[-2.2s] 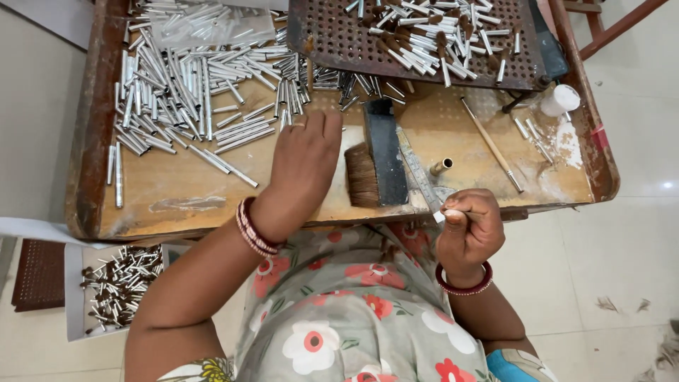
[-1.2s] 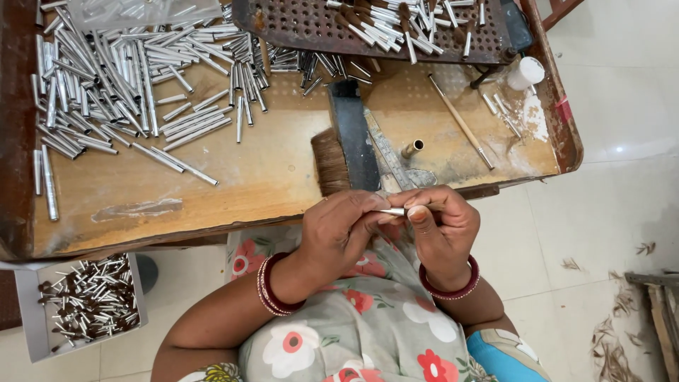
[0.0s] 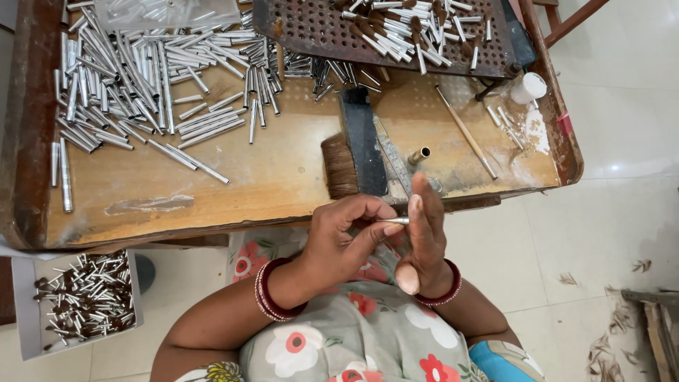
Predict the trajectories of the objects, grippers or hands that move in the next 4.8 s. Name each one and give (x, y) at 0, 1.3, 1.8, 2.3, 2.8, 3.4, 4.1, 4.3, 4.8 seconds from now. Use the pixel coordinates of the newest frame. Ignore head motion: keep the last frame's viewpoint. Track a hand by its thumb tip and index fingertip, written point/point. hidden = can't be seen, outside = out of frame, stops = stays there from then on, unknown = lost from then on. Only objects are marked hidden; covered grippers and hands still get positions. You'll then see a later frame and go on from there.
wooden rod with metal tip: (466, 132) (403, 210) (481, 136) stops
steel ruler: (395, 161) (395, 161) (395, 161) (395, 161) (395, 161) (395, 161) (395, 161) (407, 170) (393, 159)
silver ferrule: (394, 221) (345, 180) (385, 209) (393, 232) (396, 235) (410, 233) (435, 241) (444, 212) hidden
tuft of brown bristles: (410, 221) (333, 173) (376, 204) hidden hidden (403, 223) (429, 228) (431, 202) hidden
left hand: (392, 226)/(388, 218) (350, 188)/(349, 185) (391, 219)/(388, 214) (377, 219)/(381, 218) (378, 217)/(384, 223) (404, 240)/(401, 238) (400, 267)/(393, 246) (406, 273)/(399, 257) (348, 211)/(346, 162)
right hand: (414, 288)/(424, 197) (407, 213)/(416, 209) (407, 230)/(411, 205) (397, 242)/(403, 229) (399, 245)/(406, 232) (409, 245)/(426, 232) (444, 249)/(440, 238) (453, 219)/(454, 209) (403, 169)/(407, 157)

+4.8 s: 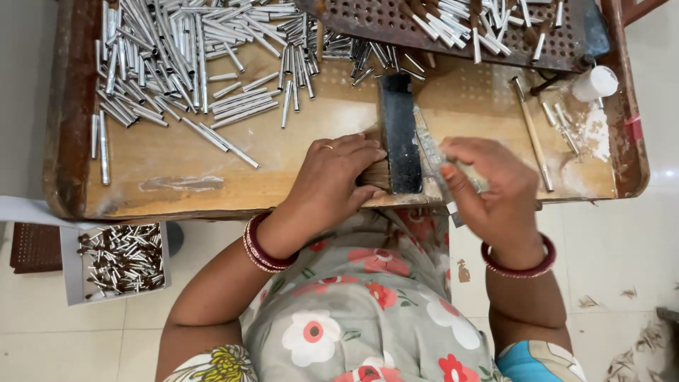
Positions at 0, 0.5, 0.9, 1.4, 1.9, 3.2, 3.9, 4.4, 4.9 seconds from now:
brass tube: (463, 155) (463, 155) (463, 155) (463, 155) (463, 155) (463, 155) (463, 155) (476, 163) (481, 155)
tuft of brown bristles: hidden hidden hidden (419, 174) (425, 191) hidden (480, 156) (472, 159) (476, 154)
left hand: (375, 200)/(380, 149) (345, 183)/(319, 126) (366, 190)/(365, 165) (373, 185)/(369, 169) (422, 198)/(413, 203) (450, 167)/(481, 113) (412, 153)/(402, 108) (354, 144)/(346, 142) (348, 142)/(341, 145)
right hand: (444, 164)/(450, 150) (391, 191)/(397, 181) (377, 176)/(383, 174) (421, 179)/(428, 174) (420, 207)/(427, 189) (480, 154)/(477, 157) (478, 172)/(525, 135) (452, 164)/(465, 151) (451, 158)/(474, 155)

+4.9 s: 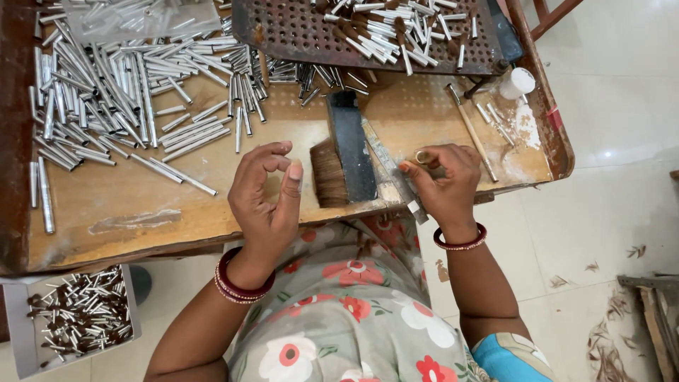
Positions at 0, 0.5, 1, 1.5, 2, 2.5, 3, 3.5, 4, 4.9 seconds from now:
brass tube: (423, 158) (404, 162) stops
tuft of brown bristles: (421, 158) (422, 152) (430, 179) (414, 207) (419, 201) (426, 194) (402, 213) (400, 216) (399, 219) hidden
silver ferrule: hidden hidden hidden hidden hidden hidden (388, 215) (385, 218) (382, 221) (350, 196)
left hand: (297, 165)/(291, 169) (298, 166)/(286, 162) (372, 192)/(365, 162) (397, 201)/(392, 213) (324, 167)/(330, 157) (177, 100)/(171, 86) (371, 220)/(375, 206) (370, 224)/(376, 208) (368, 223)/(373, 212) (352, 206)/(352, 194)
right hand: (400, 165)/(420, 159) (407, 156)/(421, 144) (455, 175)/(448, 173) (418, 221)/(419, 188) (424, 196)/(426, 198) (427, 197)/(431, 189) (416, 213)/(406, 207) (392, 218)/(399, 211) (402, 229)/(410, 213) (453, 138)/(470, 124)

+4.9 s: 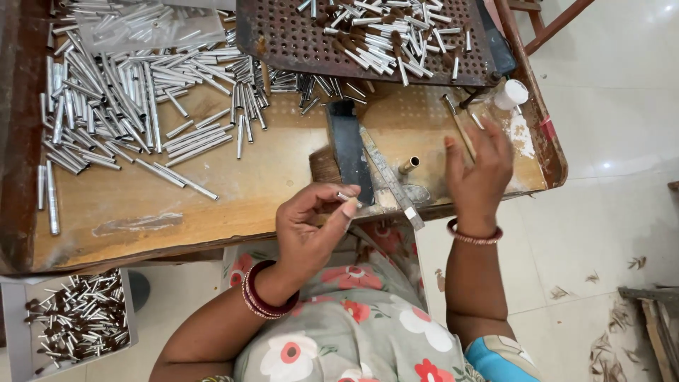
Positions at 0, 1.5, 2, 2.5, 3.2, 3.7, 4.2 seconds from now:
tuft of brown bristles: hidden hidden (358, 222) (385, 225) (415, 228) (412, 233) (376, 215)
silver ferrule: (349, 198) (384, 230) (376, 240) (384, 231) (422, 241) (419, 244) (383, 226)
left hand: (351, 208)/(351, 197) (374, 231)/(368, 217) (358, 218)/(359, 224) (381, 240)/(379, 234) (390, 273)/(381, 261) (388, 268)/(386, 249) (381, 235)/(377, 234)
right hand: (448, 141)/(465, 127) (381, 239)/(384, 223) (379, 250)/(383, 237) (373, 245)/(383, 237) (429, 246)/(429, 241) (427, 252)/(425, 246) (380, 254)/(385, 237)

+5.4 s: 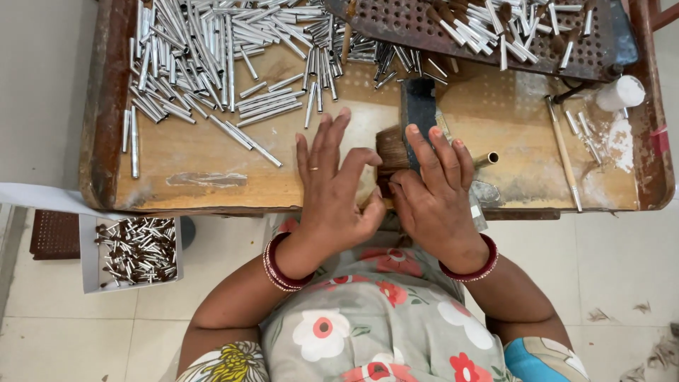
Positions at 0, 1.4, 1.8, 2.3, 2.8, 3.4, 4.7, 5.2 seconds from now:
brass tube: (485, 160) (485, 160) (485, 160) (485, 160) (485, 160) (505, 150) (485, 144) (485, 144)
tuft of brown bristles: hidden (506, 173) (499, 166) (491, 157) (493, 152) (497, 148) (495, 182) (482, 194)
left hand: (373, 188)/(367, 152) (430, 164)/(427, 173) (478, 162)/(508, 104) (466, 174)/(499, 113) (427, 154)/(416, 112) (374, 137)/(381, 130) (475, 180)/(477, 158) (472, 189)/(464, 198)
right hand: (393, 185)/(397, 179) (521, 183)/(518, 176) (509, 152)/(506, 153) (474, 186)/(492, 147) (483, 162)/(523, 130) (477, 149)/(498, 142) (525, 184)/(516, 177) (477, 210)/(481, 183)

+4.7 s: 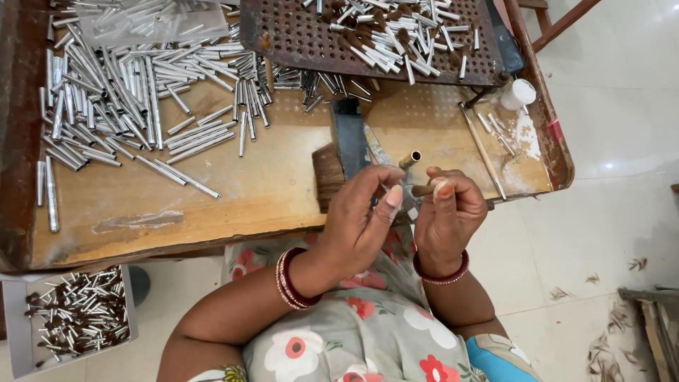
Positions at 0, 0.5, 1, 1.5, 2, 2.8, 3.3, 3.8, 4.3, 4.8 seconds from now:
wooden rod with metal tip: (483, 150) (483, 150) (483, 150) (483, 150) (483, 150) (483, 150) (483, 150) (483, 150) (487, 142) (413, 219)
tuft of brown bristles: (422, 190) (409, 204) (437, 199) (433, 199) (425, 213) (414, 218) (408, 222) hidden hidden hidden
silver ferrule: hidden hidden hidden hidden (408, 243) (393, 223) (392, 224) (400, 227) (350, 195) (332, 175)
left hand: (397, 193)/(397, 173) (398, 202)/(395, 210) (248, 126)/(252, 112) (211, 104)/(209, 91) (403, 246)/(404, 239) (381, 225)/(385, 213) (386, 228)/(381, 218) (380, 229)/(390, 224) (356, 202)/(356, 196) (331, 182)/(333, 174)
right hand: (446, 187)/(440, 182) (408, 218)/(410, 193) (439, 204)/(439, 195) (435, 201)/(434, 193) (430, 212)/(427, 206) (401, 225)/(412, 216) (406, 231)/(413, 215) (406, 258)/(414, 210) (477, 143)/(495, 133) (413, 218)/(420, 213)

